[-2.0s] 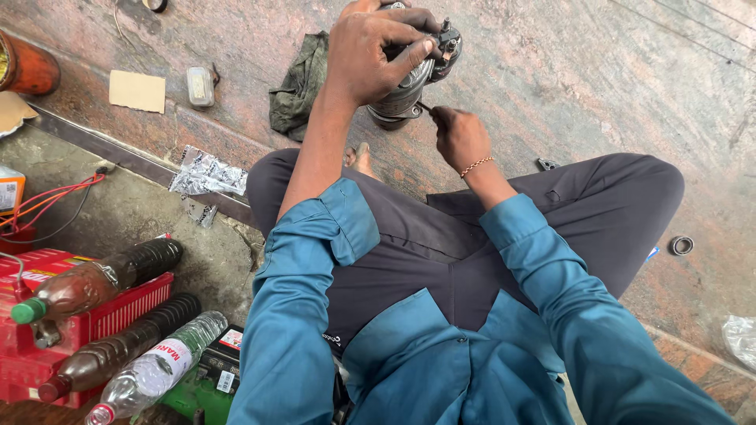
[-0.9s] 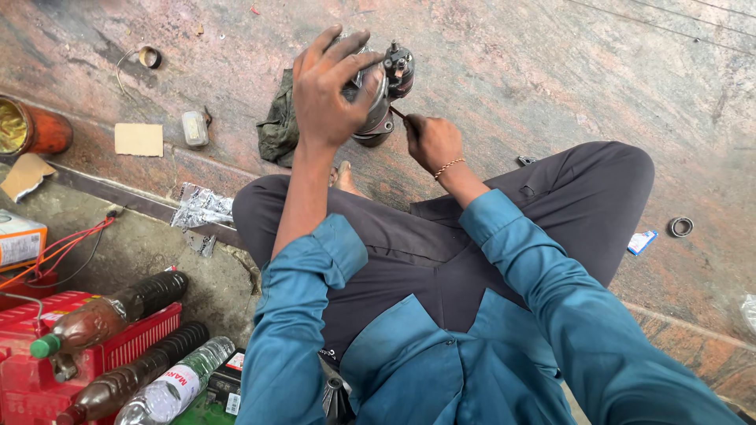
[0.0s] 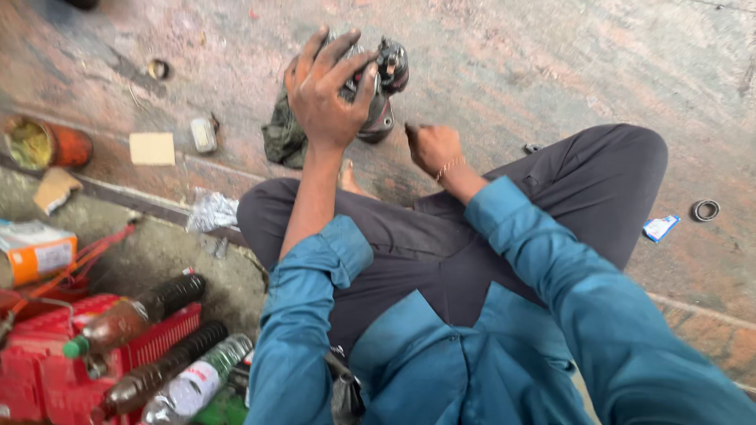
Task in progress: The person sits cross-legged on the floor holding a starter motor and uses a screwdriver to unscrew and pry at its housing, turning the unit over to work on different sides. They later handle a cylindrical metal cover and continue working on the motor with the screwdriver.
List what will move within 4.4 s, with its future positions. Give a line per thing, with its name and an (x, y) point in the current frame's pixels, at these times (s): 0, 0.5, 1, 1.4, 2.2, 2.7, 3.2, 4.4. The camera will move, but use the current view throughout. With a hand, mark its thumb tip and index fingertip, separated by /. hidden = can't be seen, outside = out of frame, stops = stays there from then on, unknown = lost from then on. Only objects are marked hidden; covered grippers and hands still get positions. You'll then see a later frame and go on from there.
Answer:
dark cylindrical starter motor: (373, 97) (372, 95) (378, 96) (384, 98) (378, 93) (359, 91) (354, 93) (343, 85)
thin screwdriver: (410, 129) (398, 123) (406, 117) (406, 125) (405, 127) (401, 122) (408, 110) (400, 132)
right hand: (410, 131)/(413, 131) (401, 128)/(398, 116) (408, 123)/(403, 115) (407, 126)/(405, 120) (410, 131)/(407, 130) (408, 125)/(405, 120) (416, 120)/(409, 116) (409, 135)/(409, 138)

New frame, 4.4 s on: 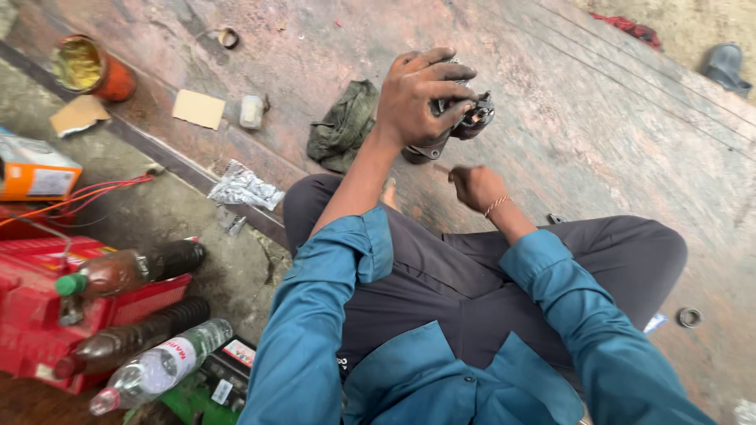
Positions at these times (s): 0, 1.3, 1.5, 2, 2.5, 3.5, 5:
thin screwdriver: (449, 171) (456, 154) (455, 153) (455, 156) (447, 163) (436, 164) (453, 162)
left hand: (467, 106)/(468, 98) (466, 106)/(467, 99) (468, 103)/(467, 97) (468, 103)/(467, 96) (468, 106)/(467, 97) (466, 105)/(466, 96) (468, 105)/(469, 79)
right hand: (458, 176)/(454, 179) (454, 161)/(459, 163) (453, 159)/(459, 165) (454, 161)/(458, 165) (447, 163)/(452, 163) (434, 171)/(438, 174) (452, 167)/(456, 172)

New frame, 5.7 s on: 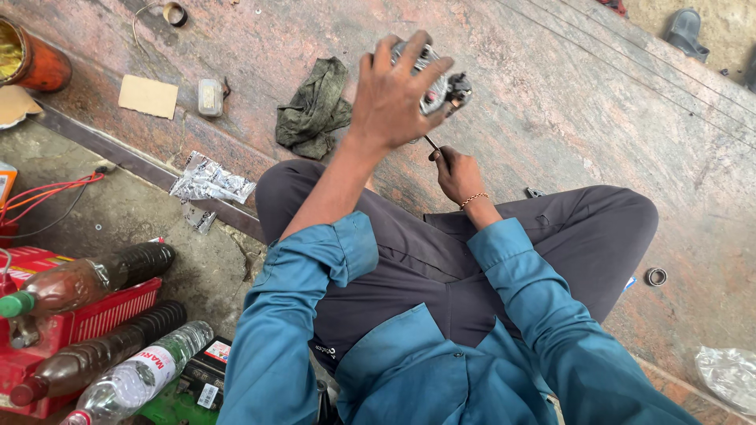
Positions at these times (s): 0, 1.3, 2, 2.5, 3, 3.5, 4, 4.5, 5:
dark cylindrical starter motor: (432, 92) (416, 78) stops
thin screwdriver: (436, 149) (426, 138) (433, 124) (431, 129) (426, 140) (438, 151) (429, 138) stops
left hand: (442, 111)/(447, 61) (433, 86)/(432, 42) stops
right hand: (437, 155)/(435, 159) (435, 145)/(432, 142) (438, 138)/(433, 136) (439, 139)/(434, 139) (437, 147)/(434, 146) (438, 154)/(439, 157) (430, 143)/(432, 151) stops

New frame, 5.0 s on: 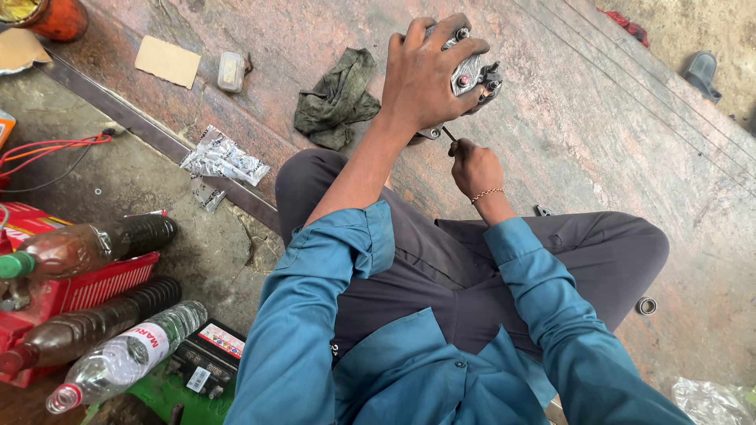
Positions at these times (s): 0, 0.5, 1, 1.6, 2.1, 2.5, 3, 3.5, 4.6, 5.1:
dark cylindrical starter motor: (458, 80) (460, 81) (460, 82) (454, 92) (459, 111) (458, 107) (460, 110) (470, 110) stops
thin screwdriver: (454, 139) (450, 144) (448, 147) (463, 152) (449, 160) (461, 148) (447, 154) (457, 145) (448, 152) (449, 155)
left hand: (476, 91)/(481, 49) (475, 88)/(482, 49) (476, 89)/(481, 51) (486, 91)/(470, 50) (490, 97)/(467, 54) (488, 91)/(465, 52) (489, 93)/(465, 58) (494, 92)/(473, 61) stops
right hand: (453, 147)/(456, 154) (454, 151)/(452, 156) (452, 152)/(453, 155) (461, 158)/(456, 166) (452, 167)/(450, 168) (460, 156)/(458, 162) (447, 169)/(442, 166) (458, 163)/(455, 159) stops

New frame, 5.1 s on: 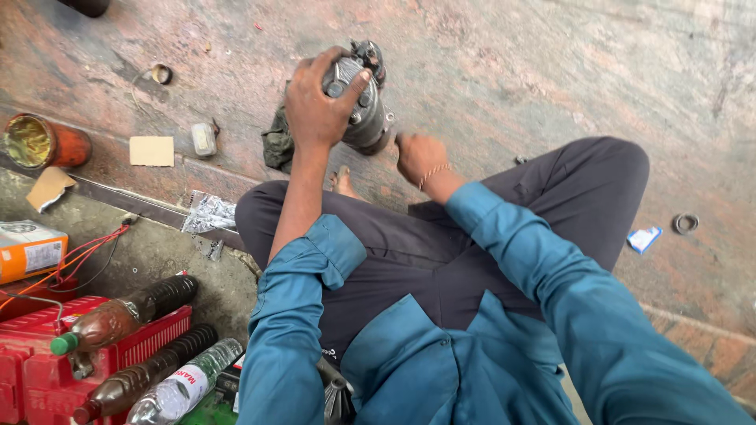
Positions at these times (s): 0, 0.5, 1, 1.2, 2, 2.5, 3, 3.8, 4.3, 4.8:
dark cylindrical starter motor: (360, 102) (349, 99) (341, 97) stops
thin screwdriver: (398, 138) (400, 134) (396, 125) (404, 140) (422, 172) (419, 169) (419, 157) (416, 178) (413, 162) (405, 118)
left hand: (369, 75)/(342, 53) (366, 69)/(337, 41) (354, 67)/(332, 39) (355, 70)/(334, 44) (336, 62)/(320, 43) (338, 65)/(321, 43) (262, 54)/(313, 44) (258, 57)/(304, 47) (277, 50)/(305, 49) (310, 51)/(317, 51)
right hand: (407, 143)/(408, 143) (406, 133)/(410, 133) (404, 124)/(403, 118) (400, 144)/(405, 141) (418, 177)/(425, 185) (418, 177)/(424, 183) (423, 161)/(417, 163) (418, 179)/(411, 173) (418, 168)/(419, 166) (404, 119)/(407, 123)

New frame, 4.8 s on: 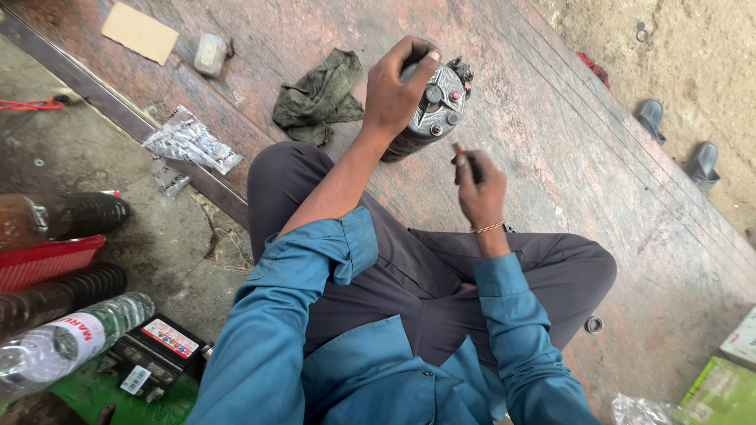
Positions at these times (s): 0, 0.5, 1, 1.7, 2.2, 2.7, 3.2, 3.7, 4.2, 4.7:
dark cylindrical starter motor: (428, 109) (431, 108) (427, 106) (424, 108) (429, 109) (428, 115) (428, 134) (428, 163) (419, 123) (429, 95)
thin screwdriver: (459, 157) (466, 119) (459, 116) (469, 116) (489, 190) (449, 197) (451, 209) (563, 308) (628, 234) (486, 167)
left hand: (433, 55)/(432, 57) (440, 60)/(439, 61) (445, 60)/(440, 69) (441, 46)/(435, 64) (441, 57)/(437, 72) (444, 62)/(441, 60) (452, 60)/(438, 52) (439, 98)/(449, 71) (398, 122)/(397, 76) (430, 144)/(414, 56)
right hand: (460, 158)/(458, 162) (468, 126)/(479, 129) (478, 126)/(480, 133) (473, 118)/(487, 129) (487, 191)/(492, 203) (452, 202)/(447, 201) (446, 213)/(440, 210) (561, 326)/(543, 305) (661, 250)/(624, 233) (505, 164)/(492, 156)

